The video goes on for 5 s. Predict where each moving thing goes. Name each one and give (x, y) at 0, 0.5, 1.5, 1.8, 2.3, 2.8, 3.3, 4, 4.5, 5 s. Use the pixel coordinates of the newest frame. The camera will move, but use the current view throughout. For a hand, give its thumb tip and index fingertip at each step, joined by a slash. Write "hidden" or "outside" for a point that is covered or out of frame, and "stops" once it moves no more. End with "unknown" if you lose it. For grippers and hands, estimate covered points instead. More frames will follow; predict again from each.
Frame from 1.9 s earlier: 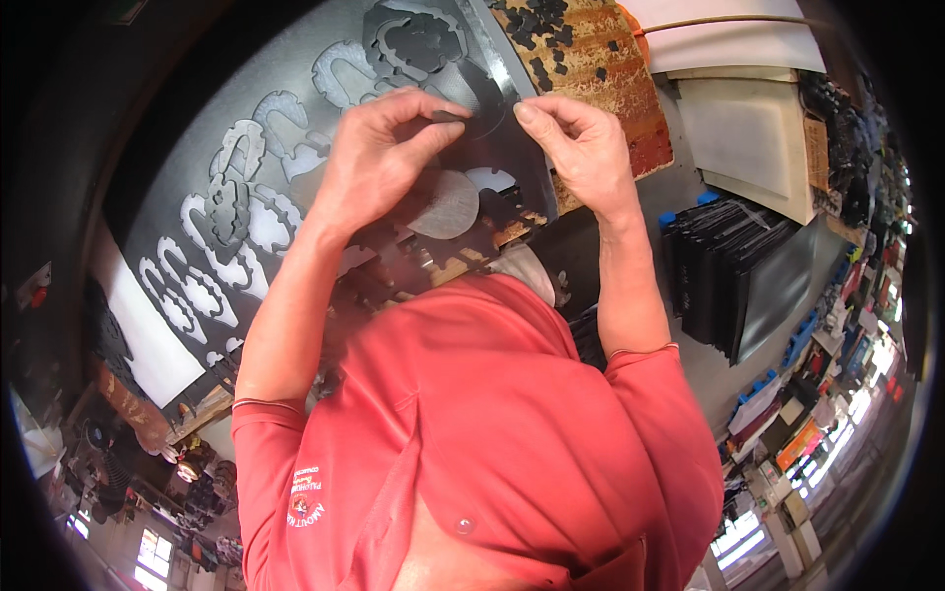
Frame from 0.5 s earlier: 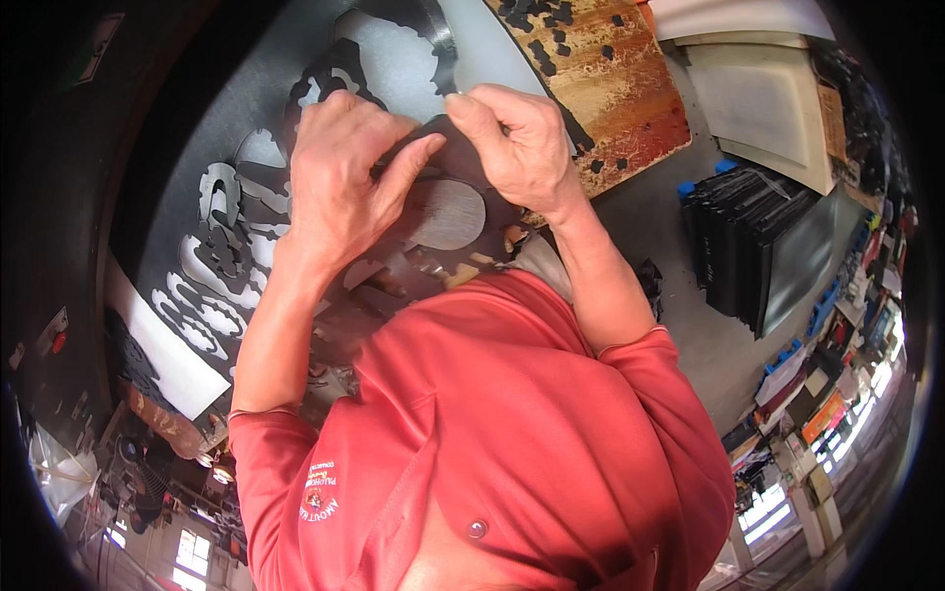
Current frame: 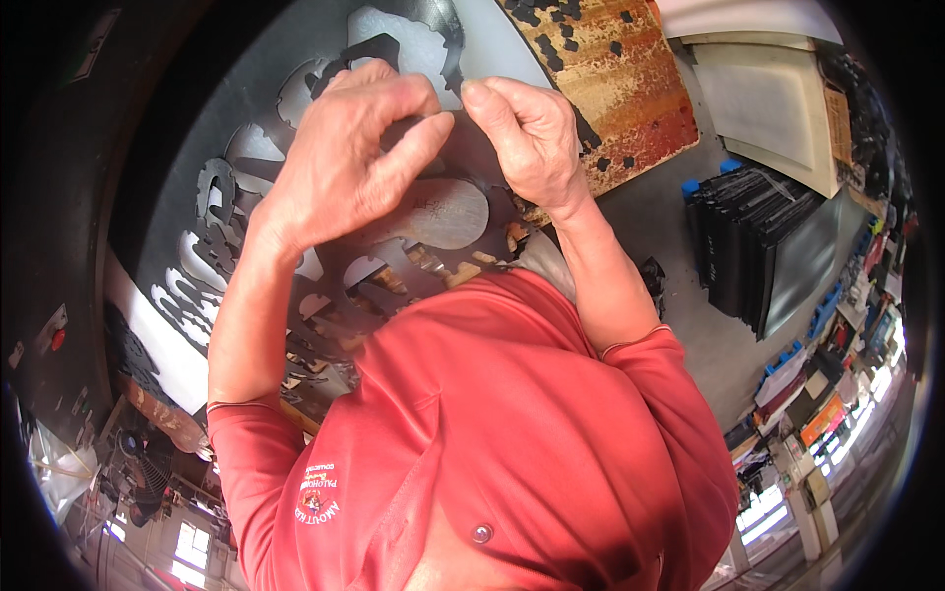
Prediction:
large black rubber sheet with cutouts: (254, 133) (256, 137) (236, 147) (253, 147) (266, 124) (278, 100) (236, 105) (290, 65) (289, 67) (248, 98)
left hand: (441, 130)/(414, 129) (427, 170)/(413, 172) (424, 57)/(412, 21) (424, 141)/(402, 112) (424, 143)/(411, 118) (404, 141)/(395, 114) (445, 113)/(437, 39) (449, 108)/(420, 67) (444, 122)/(417, 80) (453, 110)/(457, 35)
right hand: (464, 88)/(493, 127) (450, 95)/(477, 126) (518, 63)/(491, 95) (542, 66)/(491, 63) (541, 65)/(478, 75) (530, 62)/(471, 80) (516, 68)/(479, 109) (503, 138)/(464, 116) (503, 160)/(454, 123) (506, 139)/(512, 116)

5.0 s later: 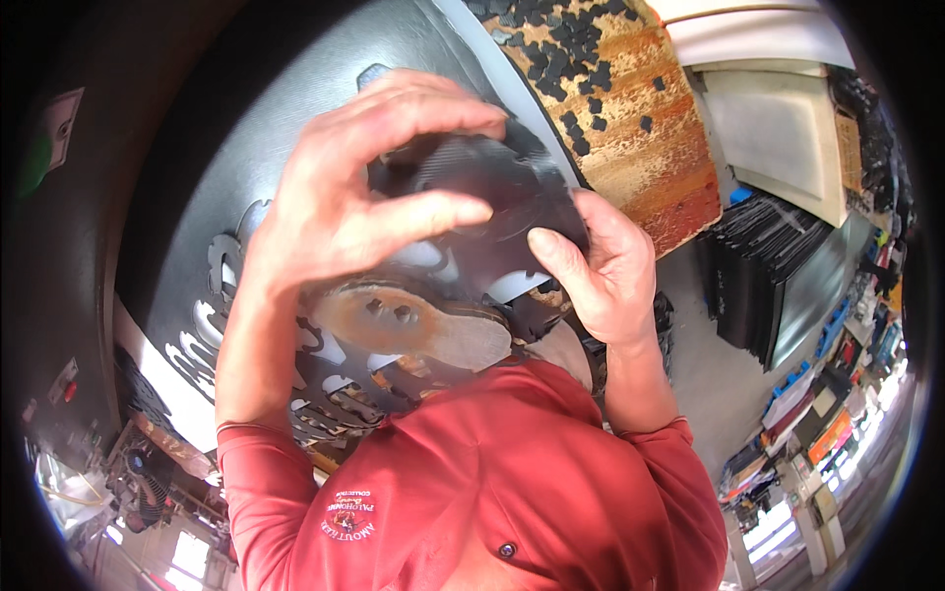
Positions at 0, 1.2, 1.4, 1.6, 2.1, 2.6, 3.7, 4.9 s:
large black rubber sheet with cutouts: (244, 185) (260, 236) (254, 227) (265, 216) (281, 226) (274, 231) (274, 231) (301, 202)
sole-shaped metal cutting die: (409, 322) (611, 148) (592, 135) (575, 65) (399, 122) (415, 105) (411, 26) (372, 47)
small stack of black cut pieces: (235, 335) (235, 335) (235, 335) (235, 335) (235, 335) (257, 322) (258, 330) (262, 361)
left hand: (473, 222)/(477, 126) (476, 286)/(449, 240) (498, 301)/(467, 292) (503, 310)/(476, 311) (512, 355)/(494, 350) (284, 288)/(238, 264) (276, 303)/(256, 303) (167, 343)/(182, 354)
right hand: (527, 236)/(533, 205) (545, 211)/(619, 55) (553, 191)/(604, 50) (555, 145)/outside (480, 155)/(399, 175) (412, 194)/(454, 85) (422, 88)/(418, 13) (388, 120)/(412, 29)

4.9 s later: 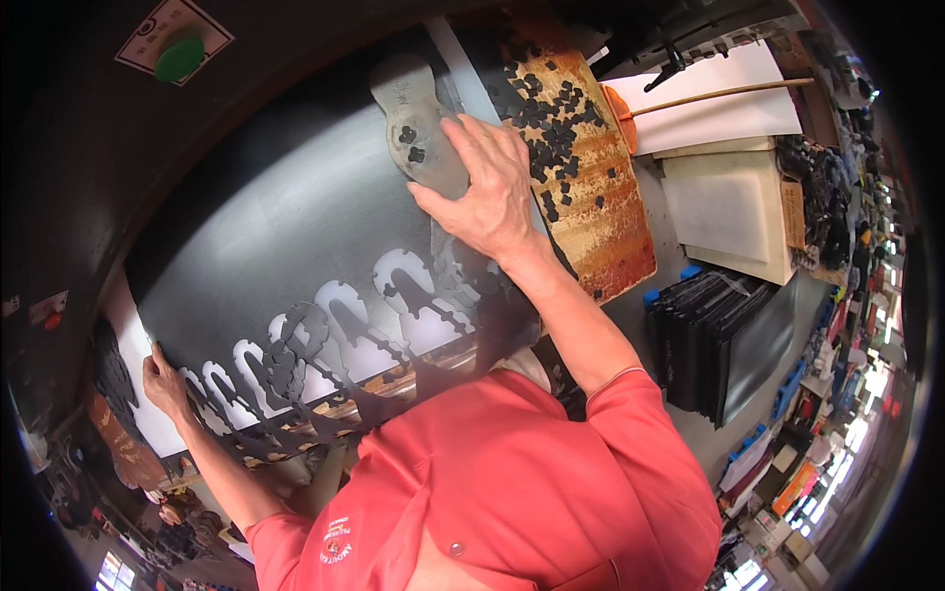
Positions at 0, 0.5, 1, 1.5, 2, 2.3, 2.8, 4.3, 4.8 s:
left hand: (152, 341)/(162, 358) (152, 345)/(157, 355) (153, 347)/(152, 353) (402, 354)/(399, 365) (388, 321)/(382, 343) (388, 318)/(383, 343) (381, 319)/(376, 343) (392, 322)/(391, 346) (424, 317)/(419, 339)
right hand: (417, 188)/(449, 123) (448, 203)/(461, 125) (477, 189)/(470, 129) (497, 171)/(503, 144) (829, 125)/(817, 114) (828, 108)/(818, 99) (827, 103)/(821, 97) (815, 102)/(804, 92) (613, 201)/(613, 204)

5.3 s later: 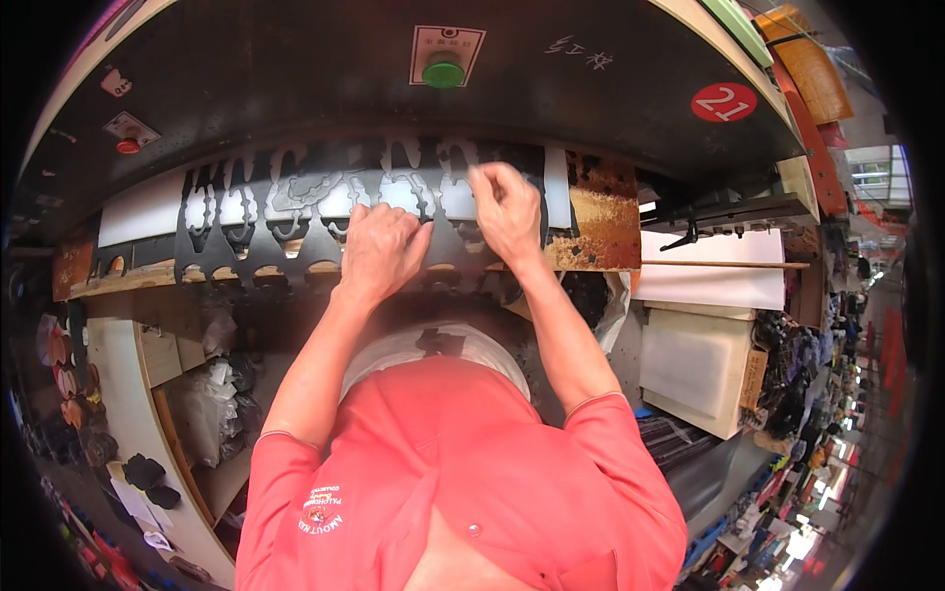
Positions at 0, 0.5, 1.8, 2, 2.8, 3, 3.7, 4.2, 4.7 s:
sole-shaped metal cutting die: hidden hidden (529, 142) (536, 147) (553, 177) (531, 175) (484, 157) (476, 144) (466, 149)
black cut rubber piece with loop: hidden hidden (522, 140) (528, 143) (483, 144) (469, 140) (271, 116) (334, 153) (264, 147)
left hand: (425, 229)/(411, 238) (427, 233)/(411, 242) (373, 171)/(368, 161) (419, 170)/(418, 149) (477, 167)/(477, 143) (461, 130)/(464, 128) (267, 116)/(280, 118) (316, 175)/(328, 162) (238, 168)/(248, 159)
right hand: (471, 171)/(475, 179) (466, 199)/(471, 202) (547, 140)/(538, 123) (559, 138)/(545, 126) (577, 173)/(555, 156) (546, 171)/(533, 159) (450, 177)/(488, 153) (449, 160)/(482, 133) (358, 202)/(360, 192)

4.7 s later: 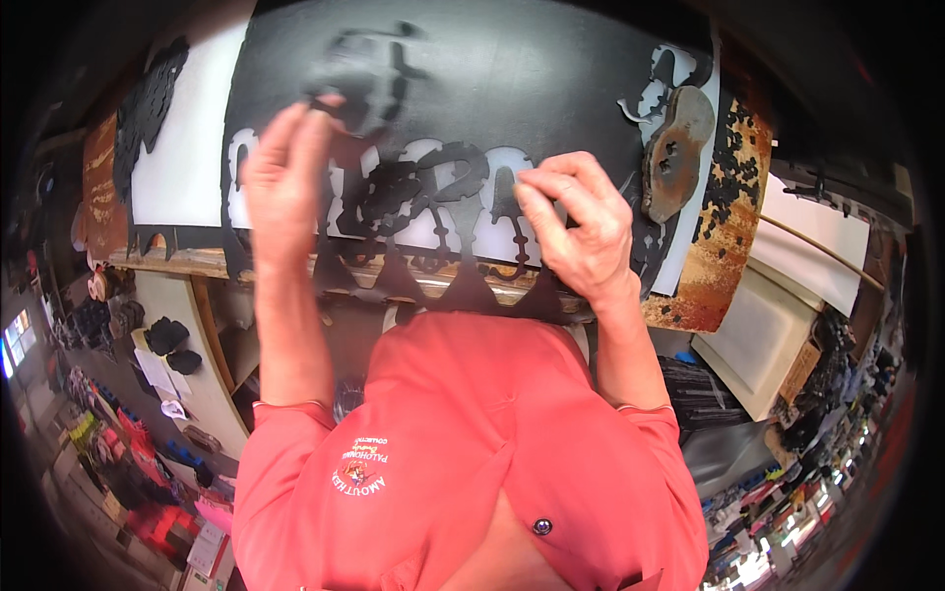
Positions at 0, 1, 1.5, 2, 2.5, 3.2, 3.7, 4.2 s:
small stack of black cut pieces: (418, 185) (420, 186) (421, 191) (261, 95) (171, 82) (179, 72) (154, 88) (164, 84)
left hand: (318, 119)/(333, 99) (367, 216)/(353, 187) (368, 214)/(360, 199) (255, 126)/(253, 110) (182, 86)/(179, 84) (194, 82)/(170, 81) (166, 85)/(151, 75) (176, 85)/(163, 81)
right hand: (524, 190)/(529, 180) (542, 170)/(544, 162) (540, 170)/(542, 162) (558, 168)/(556, 160) (408, 131)/(403, 121) (309, 98)/(308, 95) stops

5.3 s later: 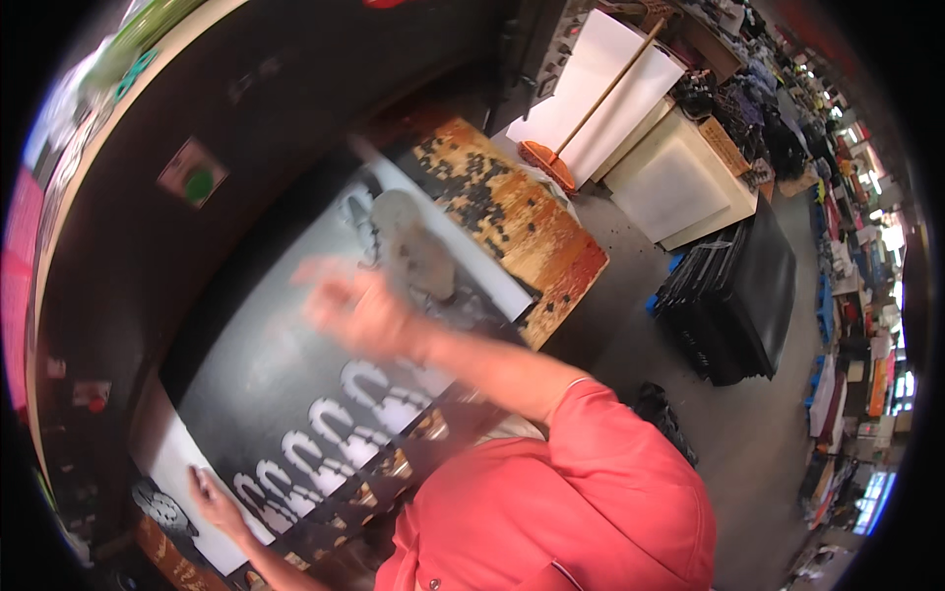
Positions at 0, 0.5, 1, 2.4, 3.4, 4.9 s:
left hand: (201, 473)/(187, 465) (307, 401)/(282, 376) (307, 408)/(283, 382) (196, 530)/(196, 530) (186, 546)/(186, 546) (157, 511)/(159, 506)
right hand: (321, 313)/(307, 291) (540, 49)/(568, 42) (536, 45)/(564, 34) (298, 312)/(286, 298) (191, 510)/(166, 492) (176, 508)/(156, 491)

